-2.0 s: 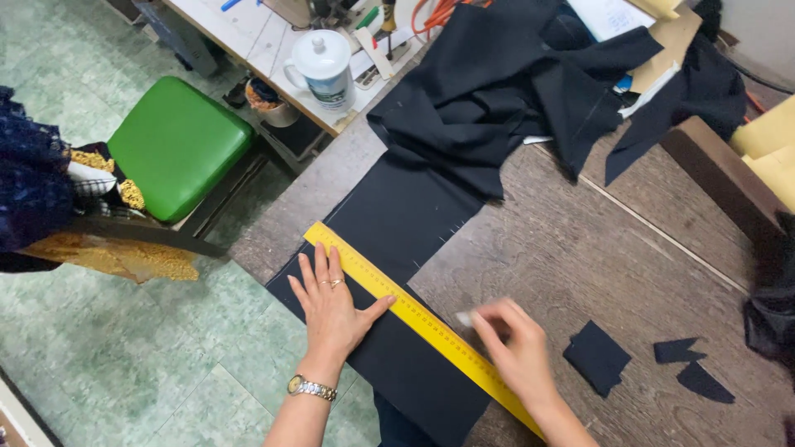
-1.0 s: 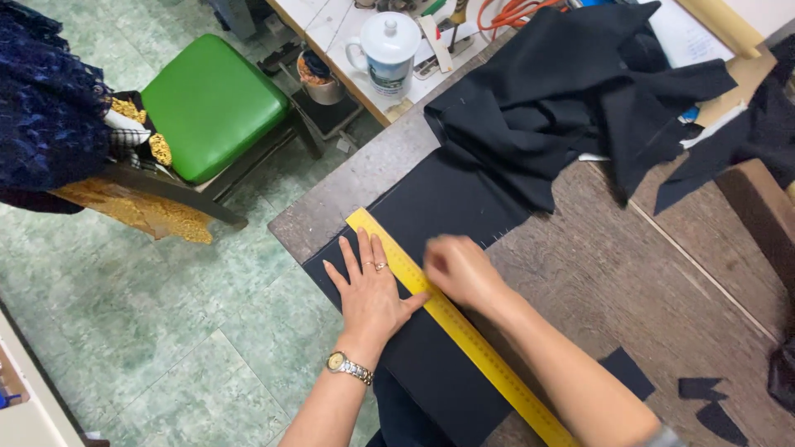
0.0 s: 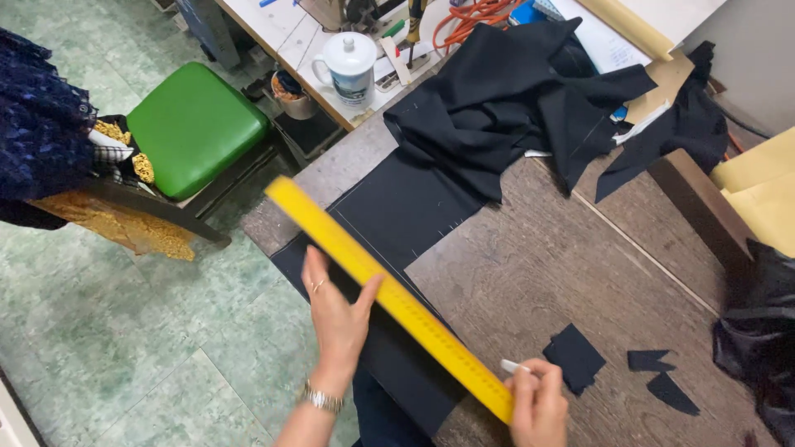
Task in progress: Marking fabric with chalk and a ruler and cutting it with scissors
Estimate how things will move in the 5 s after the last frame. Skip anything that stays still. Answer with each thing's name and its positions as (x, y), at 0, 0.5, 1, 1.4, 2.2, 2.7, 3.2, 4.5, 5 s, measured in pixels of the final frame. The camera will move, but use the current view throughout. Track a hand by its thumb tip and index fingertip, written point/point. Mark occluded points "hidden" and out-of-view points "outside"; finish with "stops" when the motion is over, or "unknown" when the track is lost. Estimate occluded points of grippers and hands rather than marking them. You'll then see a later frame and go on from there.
yellow ruler: (397, 302) (284, 376) (323, 402) (323, 408) (326, 405) (201, 348) (195, 342) (195, 341) (240, 373)
white tailor's chalk: (511, 366) (459, 320) (454, 322) (453, 323) (454, 320) (455, 323) (455, 323) (454, 323) (460, 316)
left hand: (378, 277)/(310, 250) (291, 368)/(291, 385) (335, 397)/(322, 412) (339, 397)/(329, 411) (340, 394)/(331, 408) (244, 300)/(236, 312) (243, 291)/(234, 306) (246, 291)/(235, 309) (284, 333)/(276, 345)
right hand: (523, 374)/(521, 370) (469, 318)/(465, 321) (463, 320)/(461, 323) (462, 320)/(462, 324) (462, 318)/(461, 320) (464, 321)/(464, 325) (464, 321)/(465, 326) (464, 320)/(463, 324) (470, 313)/(468, 320)

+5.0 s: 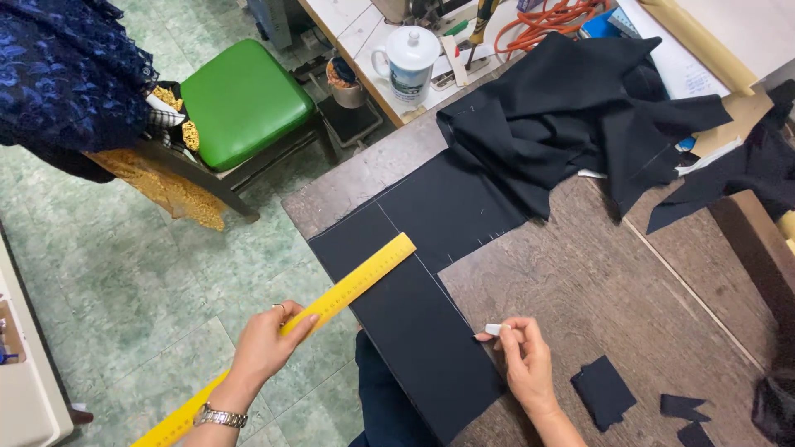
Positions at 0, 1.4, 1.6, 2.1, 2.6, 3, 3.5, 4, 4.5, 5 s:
yellow ruler: (267, 350) (228, 300) (227, 300) (226, 299) (197, 306) (216, 329) (280, 376) stops
white tailor's chalk: (493, 329) (397, 199) (386, 198) (384, 198) (374, 195) (415, 241) (452, 271) (445, 281) (443, 279) (434, 277)
left hand: (314, 318)/(304, 328) (274, 268)/(276, 267) (275, 269)/(277, 268) (275, 270)/(275, 268) (269, 266)/(269, 268) (277, 292)/(275, 293) (322, 349)/(317, 349) stops
right hand: (504, 328)/(500, 334) (401, 200)/(403, 196) (390, 199)/(393, 194) (389, 197)/(390, 193) (375, 193)/(376, 188) (420, 237)/(419, 241) (452, 282)/(448, 266) (452, 281)/(447, 279) (449, 278)/(446, 280) (439, 276)/(435, 276)

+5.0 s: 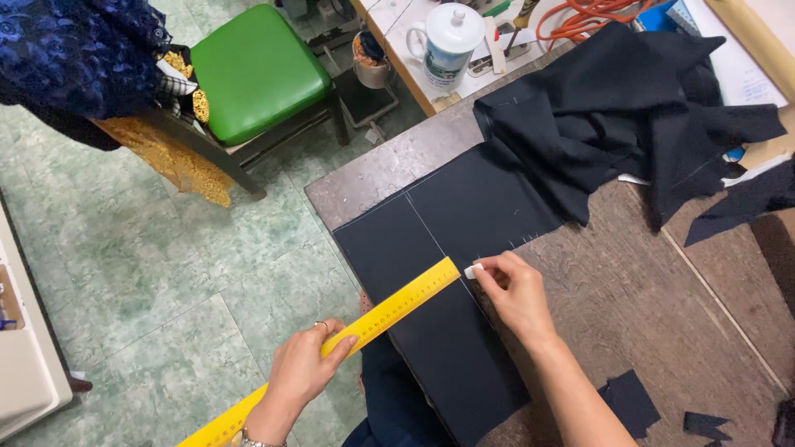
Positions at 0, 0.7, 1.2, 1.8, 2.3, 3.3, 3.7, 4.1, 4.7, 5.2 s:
yellow ruler: (307, 366) (300, 236) (467, 300) (485, 304) stops
white tailor's chalk: (472, 271) (486, 337) (538, 394) (544, 391) (543, 390) (555, 401) (534, 364) (533, 361) (533, 363) (535, 339)
left hand: (352, 337)/(344, 338) (297, 237)/(288, 235) (434, 257)/(396, 220) (448, 252)/(421, 205) (449, 252)/(420, 206) (460, 266)/(422, 201) stops
right hand: (477, 270)/(473, 269) (494, 336)/(495, 343) (542, 398)/(540, 399) (552, 396)/(547, 396) (552, 394)/(544, 392) (561, 404)/(556, 402) (544, 367)/(535, 367) (542, 364)/(530, 361) (542, 365)/(531, 363) (547, 344)/(542, 347)

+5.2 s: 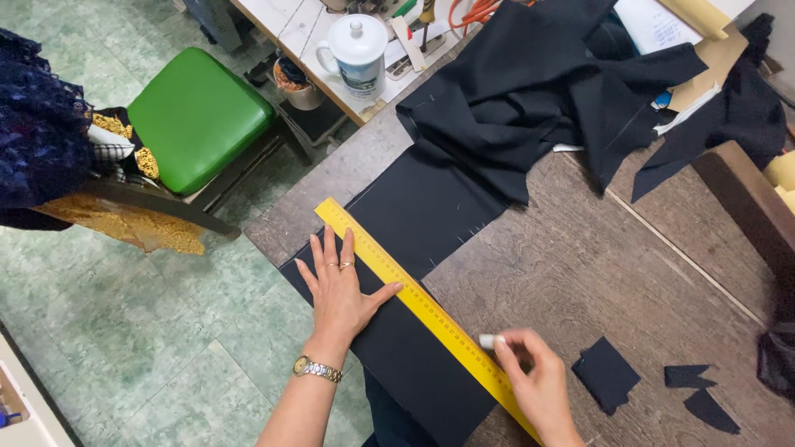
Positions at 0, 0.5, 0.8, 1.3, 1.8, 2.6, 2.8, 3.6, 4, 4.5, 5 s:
yellow ruler: (432, 317) (425, 311) (427, 313) (434, 317) (440, 322) (530, 271) (512, 274) (460, 338) (472, 345) stops
white tailor's chalk: (488, 340) (362, 212) (353, 203) (429, 297) (513, 400) (595, 348) (575, 345) (548, 380) (546, 375) stops
left hand: (401, 286)/(346, 227) (402, 290)/(349, 231) (402, 293)/(349, 233) (414, 300)/(348, 233) (413, 293)/(347, 228) (350, 371)/(345, 343) (362, 392)/(360, 366) (391, 312)/(362, 279) (385, 307)/(360, 277) stops
right hand: (499, 343)/(496, 346) (367, 211)/(369, 210) (353, 209)/(356, 205) (405, 265)/(413, 264) (520, 393)/(522, 399) (608, 353)/(608, 351) (586, 349)/(586, 348) (559, 383)/(555, 383) (557, 377)/(557, 383) stops

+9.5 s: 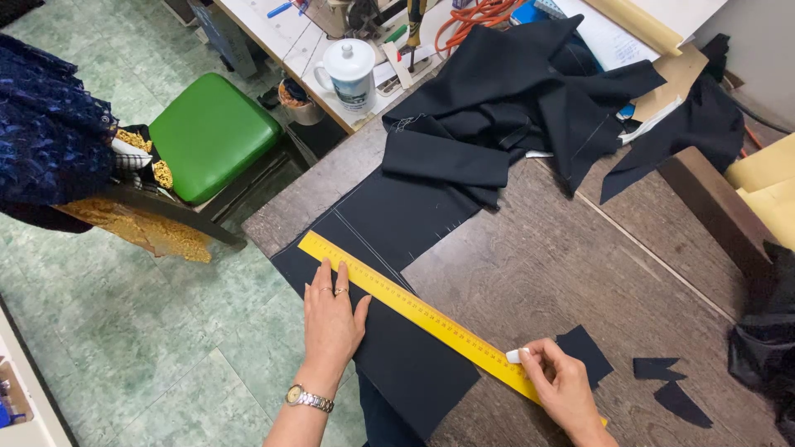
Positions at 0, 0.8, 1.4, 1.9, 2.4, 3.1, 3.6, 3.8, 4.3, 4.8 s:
white tailor's chalk: (514, 356) (515, 355) (515, 355) (515, 354) (517, 357) (522, 356) (524, 357) (526, 349) (513, 292) (509, 286)
right hand: (523, 356)/(522, 364) (523, 355)/(523, 364) (524, 354)/(524, 364) (525, 354)/(524, 363) (526, 358)/(526, 365) (532, 358)/(529, 363) (534, 359)/(533, 365) (537, 352)/(535, 354) (523, 292)/(520, 301) (519, 285)/(521, 294)

